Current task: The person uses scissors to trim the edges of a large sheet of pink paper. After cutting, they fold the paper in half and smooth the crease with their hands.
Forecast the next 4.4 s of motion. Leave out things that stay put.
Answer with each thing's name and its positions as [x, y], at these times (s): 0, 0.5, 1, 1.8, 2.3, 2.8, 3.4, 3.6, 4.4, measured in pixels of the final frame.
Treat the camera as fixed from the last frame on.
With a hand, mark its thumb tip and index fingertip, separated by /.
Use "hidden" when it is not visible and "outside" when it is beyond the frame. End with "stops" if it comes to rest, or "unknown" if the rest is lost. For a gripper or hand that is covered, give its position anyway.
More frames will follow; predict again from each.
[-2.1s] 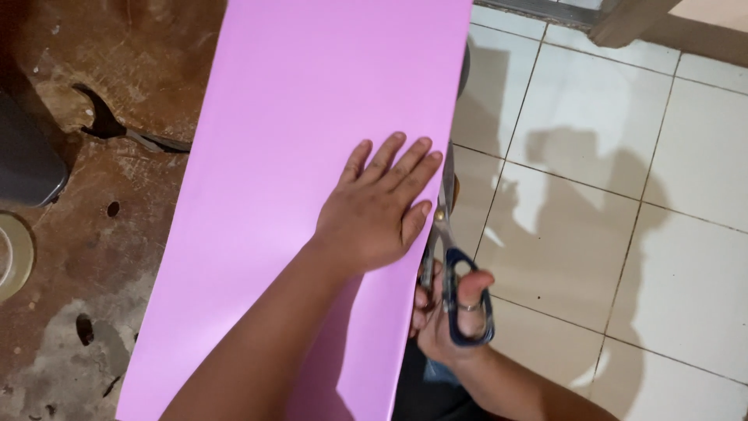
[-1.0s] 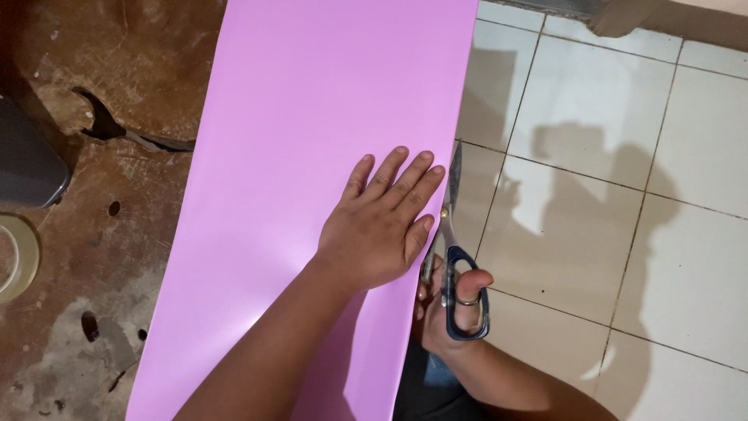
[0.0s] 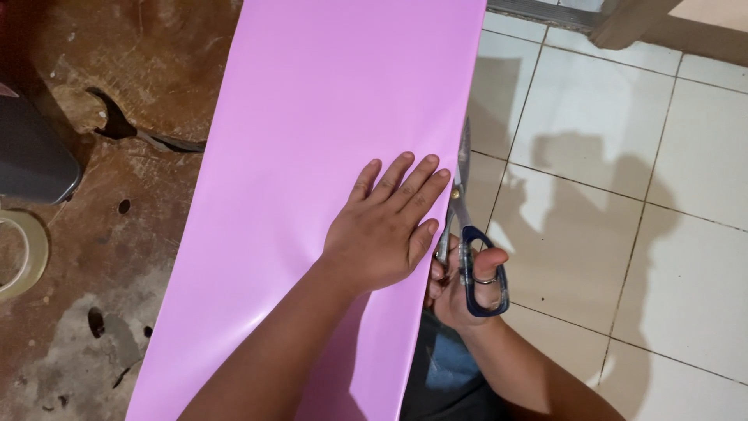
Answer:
left hand: [434, 222]/[443, 173] [429, 224]/[443, 175] [447, 209]/[447, 184] [443, 198]/[452, 154] [440, 196]/[451, 153] [440, 196]/[452, 152] [439, 197]/[453, 150] [438, 196]/[452, 149] [436, 183]/[450, 136]
right hand: [503, 257]/[430, 247] [516, 248]/[435, 249] [513, 265]/[434, 265] [504, 264]/[427, 268] [505, 260]/[430, 264] [508, 251]/[434, 251] [514, 243]/[435, 242] [515, 241]/[435, 241] [493, 272]/[424, 264]

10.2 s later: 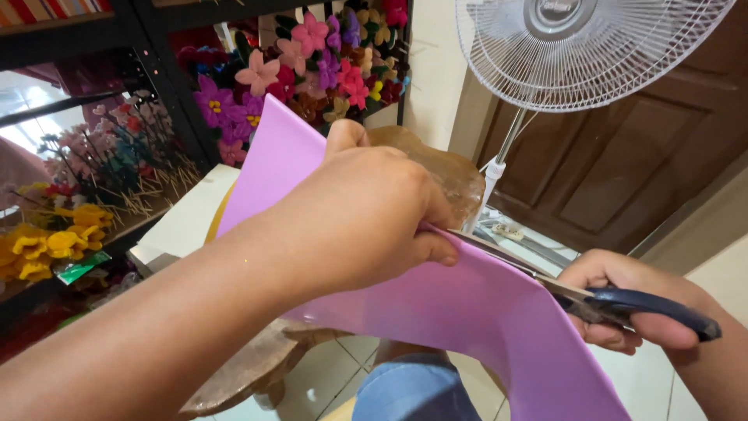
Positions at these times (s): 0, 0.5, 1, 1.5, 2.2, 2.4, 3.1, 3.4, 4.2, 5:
large pink paper sheet: [432, 298] [439, 310] [430, 307] [441, 283] [411, 275] [395, 279] [372, 286] [380, 281] [370, 296] [372, 314]
scissors with dark blue handles: [573, 292] [562, 296] [586, 302] [561, 284] [571, 284] [570, 286] [565, 290] [560, 292] [553, 307] [555, 316]
left hand: [457, 259]/[422, 263] [453, 269]/[414, 271] [422, 242]/[408, 251] [423, 222]/[398, 240] [394, 189]/outside [345, 176]/[305, 28] [319, 183]/[313, 174] [327, 197]/[332, 185] [330, 218]/[339, 201] [356, 233]/[366, 212]
right hand: [690, 325]/[587, 336] [671, 330]/[579, 337] [708, 329]/[603, 337] [685, 320]/[593, 319] [675, 327]/[603, 318] [666, 327]/[598, 319] [674, 326]/[589, 328] [693, 330]/[583, 335] [669, 343]/[576, 350] [675, 362]/[583, 359]

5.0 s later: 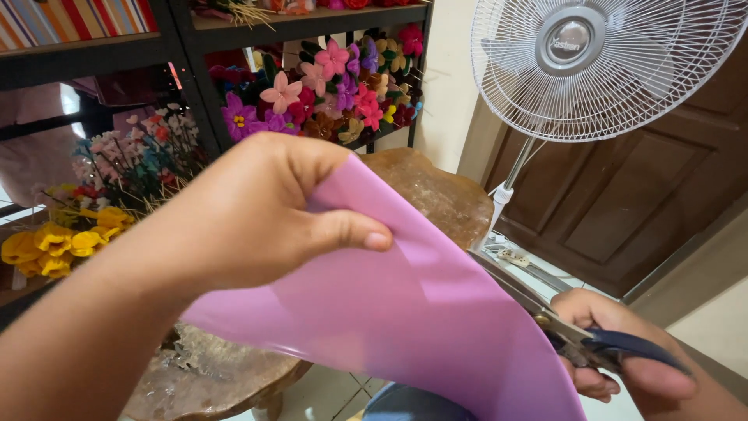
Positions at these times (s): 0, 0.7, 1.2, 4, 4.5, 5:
large pink paper sheet: [403, 316] [418, 326] [435, 325] [406, 374] [437, 261] [368, 290]
scissors with dark blue handles: [568, 332] [564, 330] [565, 326] [217, 263] [217, 263] hidden
left hand: [393, 242]/[400, 224] [418, 266]/[417, 254] [442, 273]/[442, 259] [336, 387]/[358, 380] [318, 175]/[309, 156] [222, 190]/[193, 190]
right hand: [682, 373]/[594, 376] [685, 375]/[572, 376] [685, 367]/[570, 371] [393, 306]/[373, 279] [528, 351]/[517, 323] [547, 171]/[549, 171]

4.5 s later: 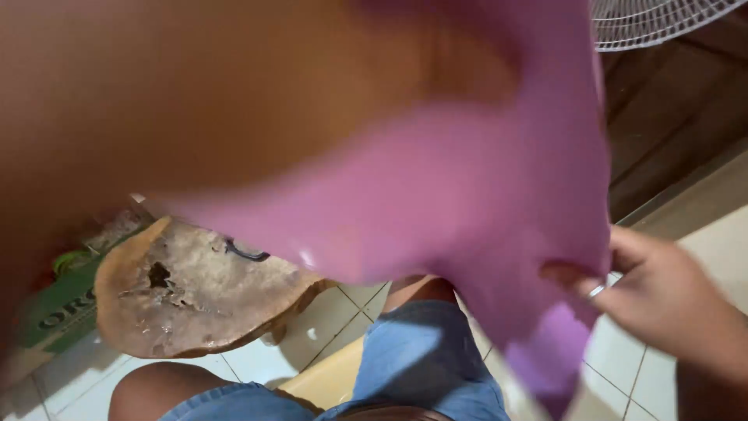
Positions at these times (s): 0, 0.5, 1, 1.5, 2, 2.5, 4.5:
large pink paper sheet: [456, 187] [370, 219] [346, 266] [346, 274] [338, 277] stops
left hand: [318, 45]/[302, 12] [188, 99]/[150, 99] [204, 203]/[182, 220] [159, 282]/[170, 272] [181, 373]/[175, 365] [188, 398]/[183, 404] outside
right hand: [560, 286]/[548, 256] [595, 75]/[592, 77] [547, 248]/[543, 247] [503, 222]/[514, 218] [485, 197]/[499, 196] [487, 192]/[498, 190] [573, 212]/[566, 219]

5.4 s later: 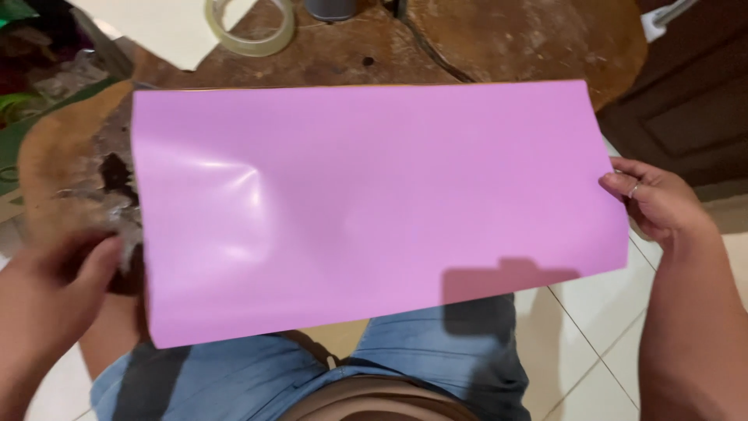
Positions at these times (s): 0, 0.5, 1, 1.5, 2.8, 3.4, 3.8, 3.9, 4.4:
large pink paper sheet: [380, 199] [395, 200] [395, 201] [372, 196] outside [559, 44] [537, 34] [531, 34] [554, 13]
left hand: [111, 246]/[117, 243] [155, 196]/[138, 209] [160, 187]/[141, 201] [137, 158]/[163, 164] [285, 35]/[294, 19] [377, 150]/[390, 99] [410, 156]/[414, 99] [410, 155]/[412, 93] [433, 122]/[445, 59]
right hand: [607, 181]/[608, 162] [606, 172]/[601, 173] [600, 172]/[601, 172] [600, 178]/[586, 171] outside [611, 182]/[606, 174] [576, 178]/[577, 173] [566, 176]/[587, 159] [575, 167]/[554, 173]

